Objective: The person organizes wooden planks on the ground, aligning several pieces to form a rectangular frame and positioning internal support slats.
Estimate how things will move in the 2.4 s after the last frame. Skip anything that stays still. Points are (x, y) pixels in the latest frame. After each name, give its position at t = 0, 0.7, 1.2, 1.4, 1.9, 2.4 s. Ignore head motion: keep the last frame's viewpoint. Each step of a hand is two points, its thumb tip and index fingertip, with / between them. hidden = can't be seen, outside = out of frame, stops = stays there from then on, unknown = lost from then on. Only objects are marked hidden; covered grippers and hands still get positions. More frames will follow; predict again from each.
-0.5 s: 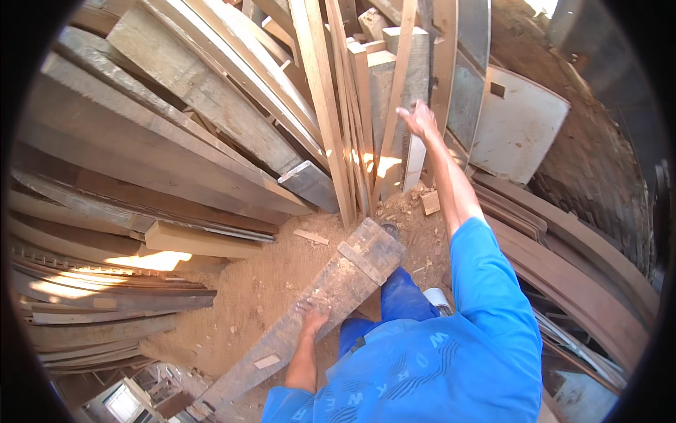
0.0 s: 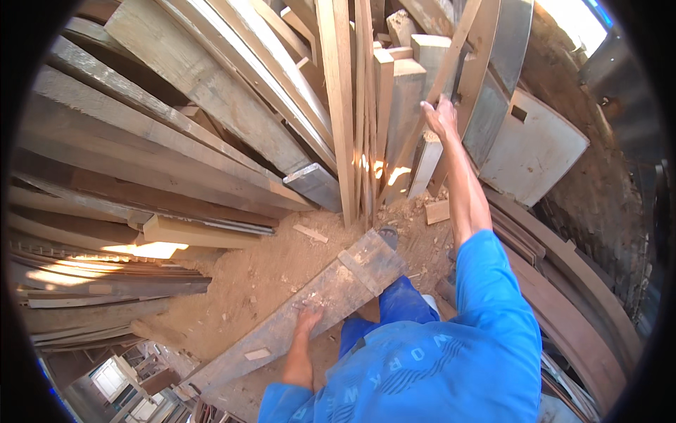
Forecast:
long thin light wooden slat: (436, 89) (415, 39) (184, 312) (221, 369) (234, 345) (241, 358)
left hand: (325, 307)/(310, 302) (324, 292)/(312, 289) (343, 316)/(328, 290) (313, 325)/(303, 307) (214, 374)/(212, 365) (228, 366)/(225, 359)
right hand: (424, 103)/(434, 98) (412, 105)/(398, 97) (254, 333)/(234, 314) (249, 375)/(227, 352) (367, 281)/(385, 260) (376, 271)/(373, 269)

